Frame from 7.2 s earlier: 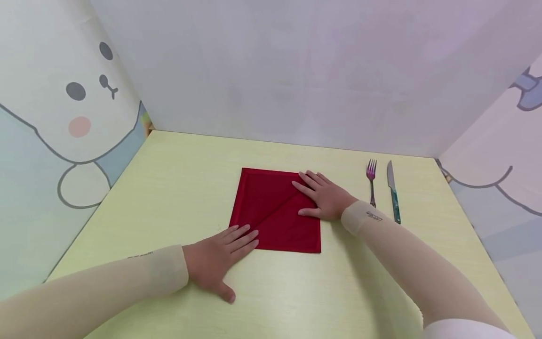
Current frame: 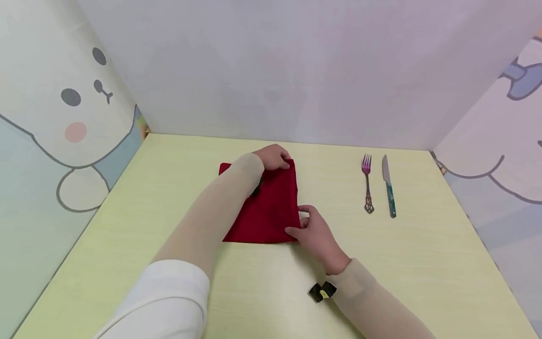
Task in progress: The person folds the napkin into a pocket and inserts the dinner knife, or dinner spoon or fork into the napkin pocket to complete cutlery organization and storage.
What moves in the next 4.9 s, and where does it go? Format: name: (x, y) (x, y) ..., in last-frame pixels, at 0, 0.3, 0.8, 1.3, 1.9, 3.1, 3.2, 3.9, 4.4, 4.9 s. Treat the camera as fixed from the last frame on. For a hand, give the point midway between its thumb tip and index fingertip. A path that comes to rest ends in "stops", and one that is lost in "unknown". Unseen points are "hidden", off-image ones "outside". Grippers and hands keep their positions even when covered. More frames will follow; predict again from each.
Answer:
red cloth napkin: (259, 202) (259, 203) (257, 203) (255, 204) (257, 204) (256, 203) (256, 203) (254, 203) (257, 204) (275, 208)
left hand: (289, 167) (291, 170) (281, 165) (235, 180) (233, 188) (248, 202) unknown
right hand: (291, 221) (290, 236) (302, 239) (298, 240) (302, 233) (276, 226) (275, 226) (282, 257) (290, 260) (307, 222)

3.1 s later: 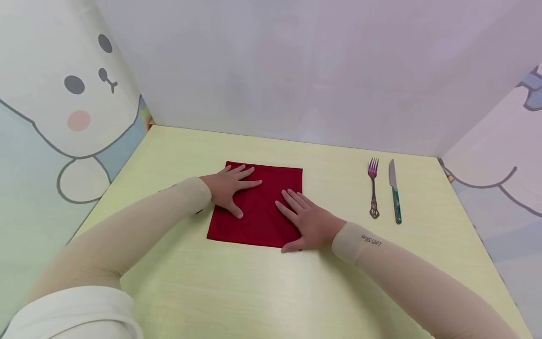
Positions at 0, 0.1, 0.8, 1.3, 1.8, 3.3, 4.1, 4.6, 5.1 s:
red cloth napkin: (259, 202) (259, 203) (258, 202) (260, 204) (278, 208) (289, 208) (285, 208) stops
right hand: (279, 227) (278, 228) (284, 259) (293, 262) (311, 225) (322, 174) (322, 176) (323, 177) (315, 221)

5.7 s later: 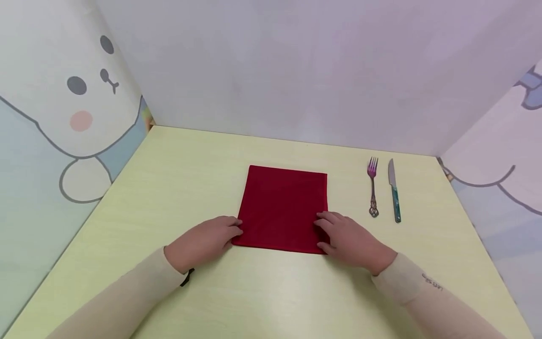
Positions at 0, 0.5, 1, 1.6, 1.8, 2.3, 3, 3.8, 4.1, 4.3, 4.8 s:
red cloth napkin: (285, 207) (285, 208) (284, 209) (283, 207) (284, 206) (284, 207) (284, 205) (285, 200) (286, 195) stops
left hand: (232, 243) (231, 246) (232, 245) (231, 244) (231, 244) (230, 239) (238, 222) (245, 209) (241, 199) (244, 191) (249, 190)
right hand: (318, 237) (318, 238) (318, 238) (318, 240) (318, 238) (320, 239) (319, 244) (324, 220) (329, 209) (326, 203) (325, 200)

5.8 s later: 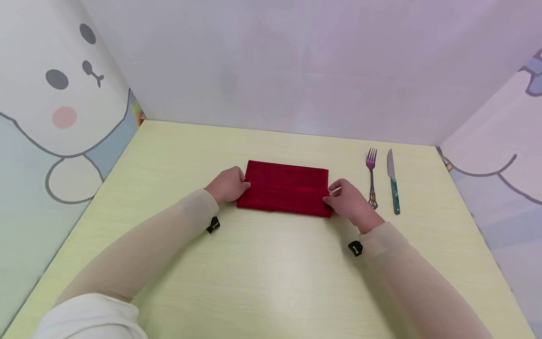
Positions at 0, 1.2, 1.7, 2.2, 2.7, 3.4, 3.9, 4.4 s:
left hand: (244, 186) (244, 185) (254, 224) (255, 231) (255, 228) (251, 207) (252, 166) (253, 166)
right hand: (328, 196) (278, 226) (272, 229) (285, 235) (300, 235) (315, 230) (322, 182) (322, 173)

